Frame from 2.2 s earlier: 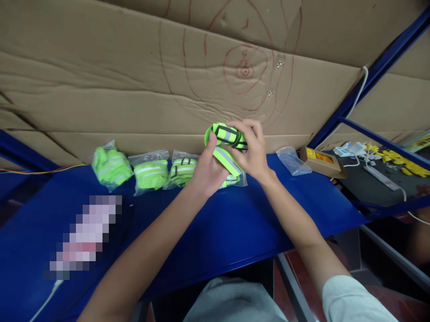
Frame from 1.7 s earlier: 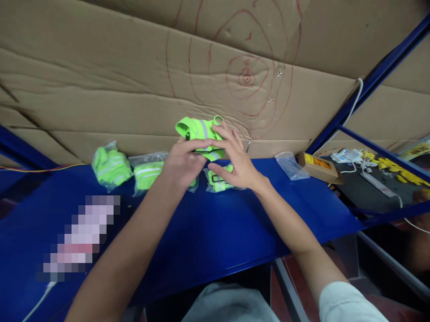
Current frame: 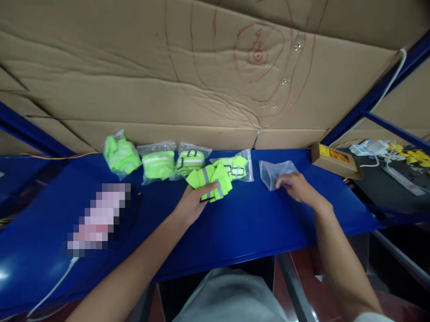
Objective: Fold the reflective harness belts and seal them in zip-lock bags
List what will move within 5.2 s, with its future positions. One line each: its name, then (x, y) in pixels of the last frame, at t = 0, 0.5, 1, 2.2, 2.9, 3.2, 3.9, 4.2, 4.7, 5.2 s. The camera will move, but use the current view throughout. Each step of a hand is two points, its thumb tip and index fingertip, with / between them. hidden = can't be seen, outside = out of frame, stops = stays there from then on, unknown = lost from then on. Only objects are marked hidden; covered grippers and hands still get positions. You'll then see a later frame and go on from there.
neon green reflective harness belt: (210, 181) (228, 239) (229, 235) (220, 227) (223, 224) (215, 226) (215, 226) (219, 231) (226, 232) (217, 224)
clear zip-lock bag: (276, 174) (258, 200) (260, 199) (248, 201) (247, 202) (242, 202) (246, 214) (244, 212) (257, 214) (228, 201)
left hand: (219, 184)/(212, 171) (236, 244)/(232, 223) (242, 243)/(227, 217) (229, 232)/(219, 216) (231, 226)/(219, 212) (222, 226)/(211, 210) (222, 224)/(213, 211) (231, 237)/(216, 219) (235, 244)/(222, 227) (222, 244)/(213, 216)
right hand: (282, 183)/(276, 187) (253, 215)/(249, 205) (251, 221)/(243, 215) (251, 232)/(251, 224) (245, 241)/(244, 247) (246, 236)/(247, 236) (235, 252)/(234, 258) (237, 249)/(241, 237) (235, 252)/(229, 251) (224, 254)/(227, 232)

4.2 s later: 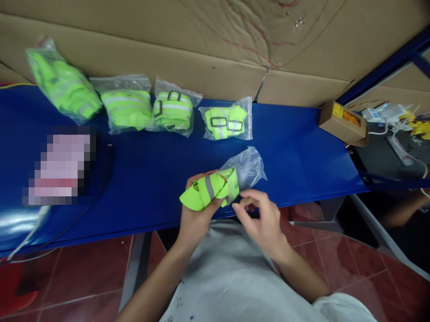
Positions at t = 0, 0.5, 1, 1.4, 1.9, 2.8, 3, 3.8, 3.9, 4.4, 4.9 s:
neon green reflective harness belt: (211, 189) (219, 190) (209, 182) (218, 178) (232, 189) (195, 207) (196, 189) (200, 172) (201, 172) (195, 173) (197, 177)
clear zip-lock bag: (242, 171) (256, 174) (224, 157) (214, 153) (189, 181) (200, 203) (200, 186) (201, 167) (202, 167) (197, 169) (198, 173)
left hand: (225, 196)/(208, 177) (228, 202)/(215, 185) (215, 203)/(205, 174) (216, 195)/(207, 174) (217, 200)/(231, 170) (235, 182)/(232, 145) (221, 155)/(218, 151) (200, 133)/(203, 136) (200, 133)/(209, 145) (194, 131)/(202, 144) (196, 132)/(205, 144)
right hand: (231, 206)/(235, 196) (229, 210)/(222, 209) (217, 211)/(220, 191) (221, 206)/(223, 184) (244, 189)/(244, 175) (232, 188)/(222, 183) (232, 144)/(221, 148) (232, 149)/(229, 148) (231, 146)/(230, 144) (230, 150)/(234, 161) (227, 154)/(233, 160)

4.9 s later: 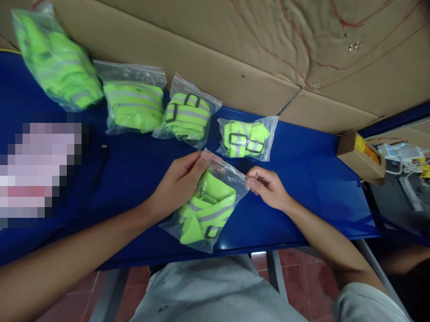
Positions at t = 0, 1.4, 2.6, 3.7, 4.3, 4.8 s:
neon green reflective harness belt: (206, 207) (209, 208) (213, 230) (214, 231) (212, 230) (212, 218)
clear zip-lock bag: (208, 202) (208, 205) (215, 227) (214, 229) (213, 228) (212, 215)
left hand: (215, 154)/(221, 166) (229, 154)/(220, 140) (237, 181)/(235, 188) (234, 181)/(230, 189) (232, 178)/(228, 186) (225, 170)/(222, 178)
right hand: (245, 182)/(249, 188) (243, 183)/(245, 183) (237, 189)/(240, 192) (240, 204)/(250, 205) (240, 207)/(249, 204) (239, 199)/(249, 201)

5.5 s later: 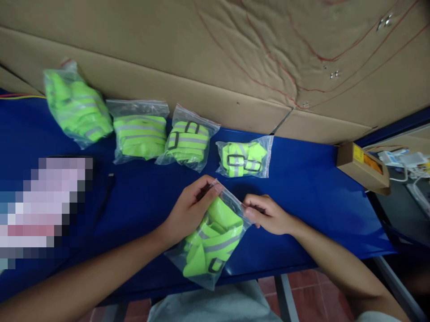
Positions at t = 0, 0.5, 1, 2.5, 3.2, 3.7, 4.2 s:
neon green reflective harness belt: (213, 238) (213, 239) (212, 239) (218, 251) (218, 251) (222, 248) (302, 156)
clear zip-lock bag: (212, 235) (213, 236) (212, 236) (218, 247) (218, 248) (221, 246) (304, 154)
left hand: (223, 184)/(219, 195) (226, 188)/(221, 197) (226, 186)/(221, 195) (229, 198)/(227, 206) (229, 199)/(237, 205) (228, 196)/(238, 199) (218, 194)/(230, 186)
right hand: (242, 213)/(249, 218) (241, 215)/(249, 220) (242, 219)/(249, 221) (240, 212)/(245, 215) (242, 205)/(245, 213) (242, 212)/(247, 217) (329, 146)/(326, 144)

